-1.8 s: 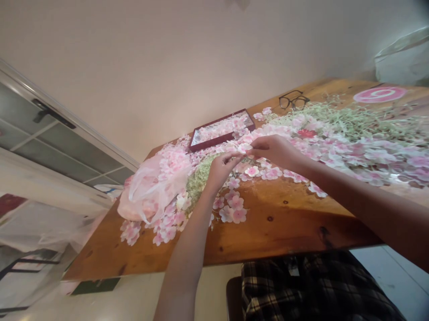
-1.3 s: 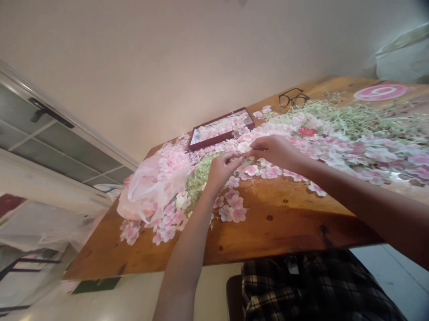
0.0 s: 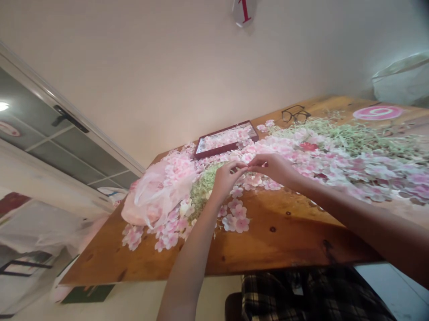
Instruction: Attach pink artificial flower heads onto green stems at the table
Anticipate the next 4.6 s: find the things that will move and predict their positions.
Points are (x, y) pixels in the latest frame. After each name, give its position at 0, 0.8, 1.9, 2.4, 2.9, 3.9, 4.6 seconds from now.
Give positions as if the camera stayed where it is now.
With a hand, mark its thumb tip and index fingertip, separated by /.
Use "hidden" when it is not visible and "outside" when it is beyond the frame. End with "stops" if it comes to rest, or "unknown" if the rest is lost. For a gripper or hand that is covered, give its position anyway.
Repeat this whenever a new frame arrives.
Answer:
green stem with pink blossoms: (247, 161) (234, 141) hidden hidden hidden hidden hidden
green stem with pink blossoms: hidden hidden hidden hidden hidden (272, 164) (263, 165)
left hand: (249, 168)/(249, 168) (218, 159)/(226, 164) (233, 162)/(239, 170) (233, 162)/(239, 170) (236, 163)/(240, 170) (245, 168)/(247, 177) (266, 199)/(267, 202)
right hand: (249, 168)/(250, 167) (228, 135)/(228, 135) unknown

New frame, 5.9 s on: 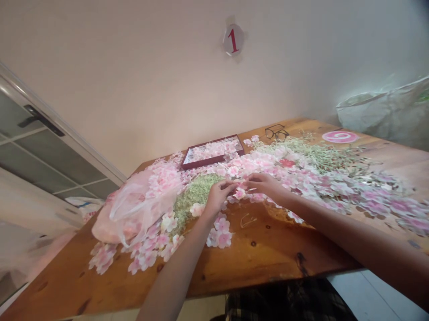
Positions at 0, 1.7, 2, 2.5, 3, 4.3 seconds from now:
green stem with pink blossoms: (240, 185) (242, 192) (240, 187) (240, 187) (238, 187) (233, 174)
left hand: (238, 184)/(238, 185) (243, 187)/(241, 182) (239, 185)/(236, 178) (238, 185)/(236, 184) (235, 185)/(232, 185) (220, 179)/(218, 181)
right hand: (244, 183)/(246, 185) (244, 184)/(243, 195) (242, 185)/(242, 190) (243, 182)/(246, 191) (245, 182)/(245, 187) (238, 175)/(239, 177)

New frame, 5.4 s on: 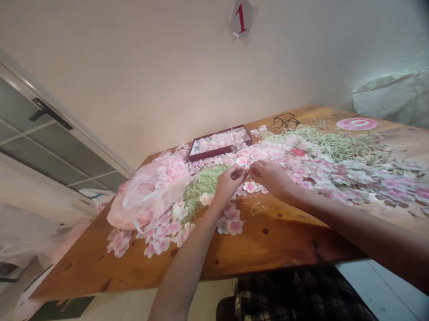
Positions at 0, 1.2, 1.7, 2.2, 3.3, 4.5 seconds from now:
green stem with pink blossoms: (247, 172) (249, 172) (248, 170) (247, 178) (256, 164) (249, 168)
left hand: (248, 173)/(248, 173) (247, 170)/(249, 171) (246, 173)/(245, 172) (247, 175)/(247, 176) (264, 205)/(260, 203) (246, 173)/(248, 178)
right hand: (252, 173)/(252, 174) (254, 172)/(254, 173) (252, 170)/(250, 172) (247, 172)/(239, 168) (260, 164)/(264, 167) (250, 170)/(251, 173)

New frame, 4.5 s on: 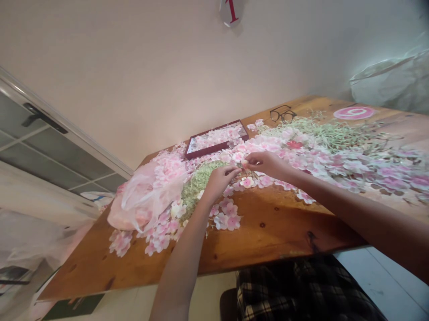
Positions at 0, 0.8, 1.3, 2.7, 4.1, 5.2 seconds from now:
green stem with pink blossoms: (244, 164) (245, 166) (251, 161) (262, 164) (249, 170) (245, 167)
left hand: (241, 169)/(244, 174) (245, 173)/(248, 177) (247, 181)/(244, 191) (235, 173)/(235, 175) (235, 166)/(233, 170) (241, 174)/(240, 178)
right hand: (245, 166)/(246, 168) (246, 169)/(248, 173) (258, 162)/(258, 164) (267, 161)/(270, 163) (250, 172)/(254, 171) (248, 165)/(248, 168)

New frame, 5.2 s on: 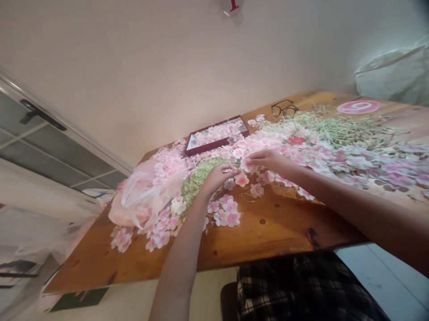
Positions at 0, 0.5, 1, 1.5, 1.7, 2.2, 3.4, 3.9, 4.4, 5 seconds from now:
green stem with pink blossoms: (245, 163) (245, 163) (246, 164) (247, 157) (247, 155) (243, 163) (242, 162) (237, 162) stops
pink artificial flower head: hidden hidden (229, 161) (230, 161) (227, 160) (238, 163) hidden hidden hidden hidden
left hand: (241, 171)/(240, 175) (240, 164)/(239, 166) (231, 161)/(230, 163) (232, 161)/(233, 163) (229, 160)/(229, 159) (239, 163)/(239, 164) (239, 163)/(238, 164) (226, 163)/(224, 167) stops

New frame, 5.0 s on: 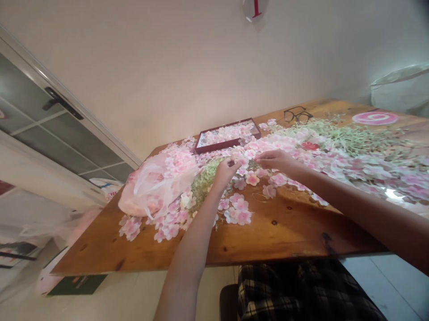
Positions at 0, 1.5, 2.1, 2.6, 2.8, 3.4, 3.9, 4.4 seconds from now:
green stem with pink blossoms: (251, 160) (254, 158) (258, 164) (261, 154) (260, 152) (257, 154) (257, 157) (257, 163)
left hand: (242, 162)/(239, 166) (255, 163)/(253, 163) (258, 165)/(257, 166) (262, 196)/(267, 197) (264, 179)/(267, 183) (255, 162)/(255, 165) (257, 165)/(255, 168) (258, 166)/(256, 170)
right hand: (257, 162)/(257, 164) (259, 160)/(260, 156) (258, 167)/(265, 171) (264, 158)/(271, 163) (262, 158)/(273, 163) (259, 159)/(267, 164) (259, 163)/(267, 168) (259, 165)/(263, 168)

